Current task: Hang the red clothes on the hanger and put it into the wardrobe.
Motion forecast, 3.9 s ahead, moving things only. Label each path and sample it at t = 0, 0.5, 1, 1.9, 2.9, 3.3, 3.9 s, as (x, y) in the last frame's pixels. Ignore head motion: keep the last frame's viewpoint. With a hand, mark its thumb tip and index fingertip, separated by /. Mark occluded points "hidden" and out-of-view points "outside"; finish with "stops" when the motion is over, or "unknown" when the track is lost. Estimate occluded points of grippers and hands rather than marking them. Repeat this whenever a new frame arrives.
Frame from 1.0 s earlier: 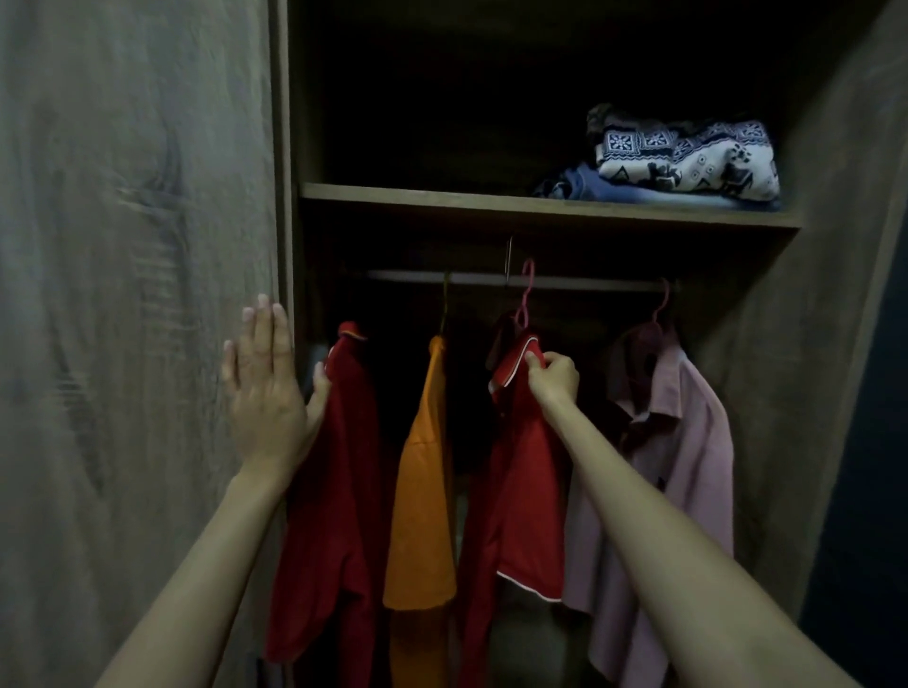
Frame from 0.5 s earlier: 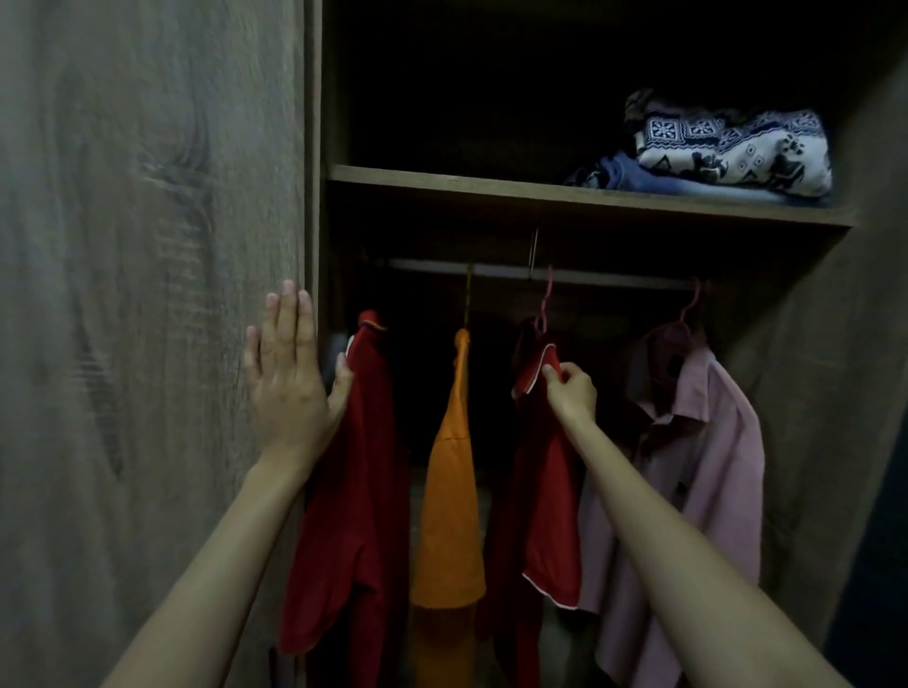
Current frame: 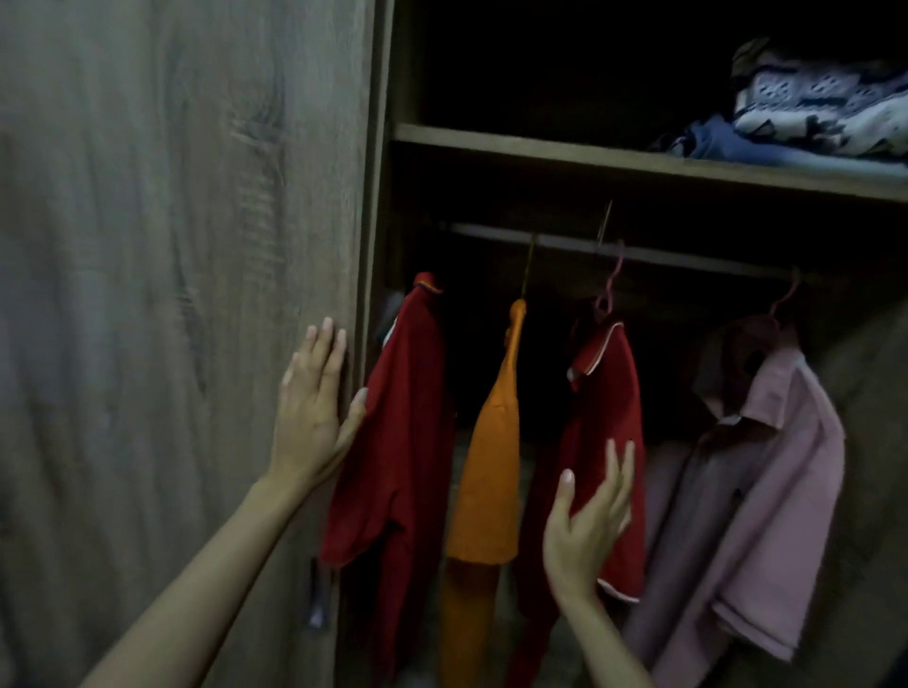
wooden sliding wardrobe door: (184, 348) (184, 348) (182, 391) (317, 423) (651, 516) (727, 540) (775, 535)
left hand: (364, 385)/(336, 329) (317, 489)/(313, 426) (321, 494)/(314, 429) (444, 531)/(464, 477) (641, 588)/(658, 528) (689, 606)/(710, 543) (725, 614)/(749, 551)
right hand: (574, 473)/(610, 446) (360, 604)/(399, 567) (322, 589)/(382, 578) (459, 627)/(514, 628) outside outside outside

